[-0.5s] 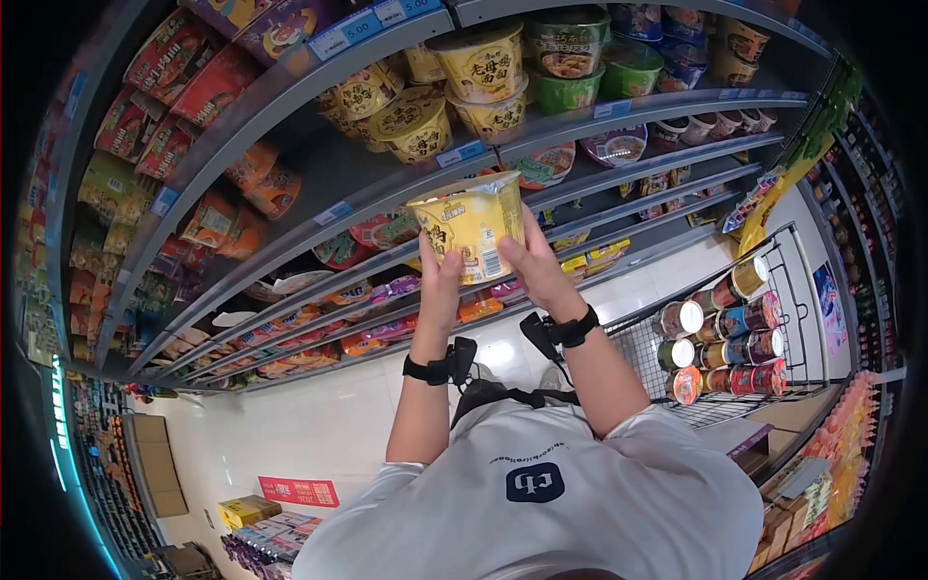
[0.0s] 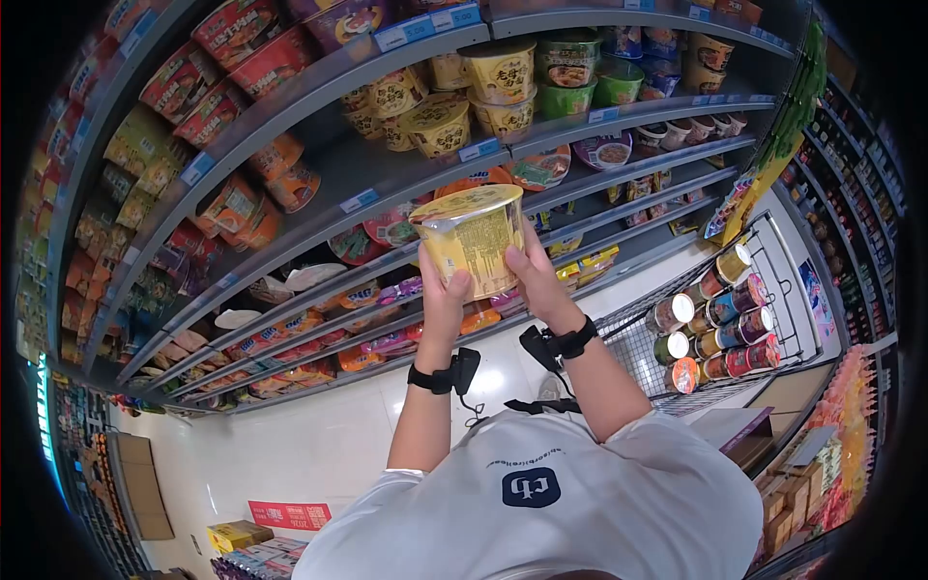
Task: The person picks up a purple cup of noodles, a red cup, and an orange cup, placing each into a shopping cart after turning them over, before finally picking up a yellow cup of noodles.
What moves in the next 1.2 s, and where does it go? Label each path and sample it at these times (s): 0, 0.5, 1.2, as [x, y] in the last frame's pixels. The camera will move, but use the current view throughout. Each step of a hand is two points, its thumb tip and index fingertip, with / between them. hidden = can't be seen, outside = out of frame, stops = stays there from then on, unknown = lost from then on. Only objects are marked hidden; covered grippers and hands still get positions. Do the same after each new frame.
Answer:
yellow cup of noodles: [471, 239] [450, 336] [433, 347]
left hand: [460, 270]/[439, 229] [443, 350]/[421, 309] [429, 368]/[414, 326]
right hand: [506, 247]/[504, 209] [461, 355]/[491, 306] [455, 369]/[489, 321]

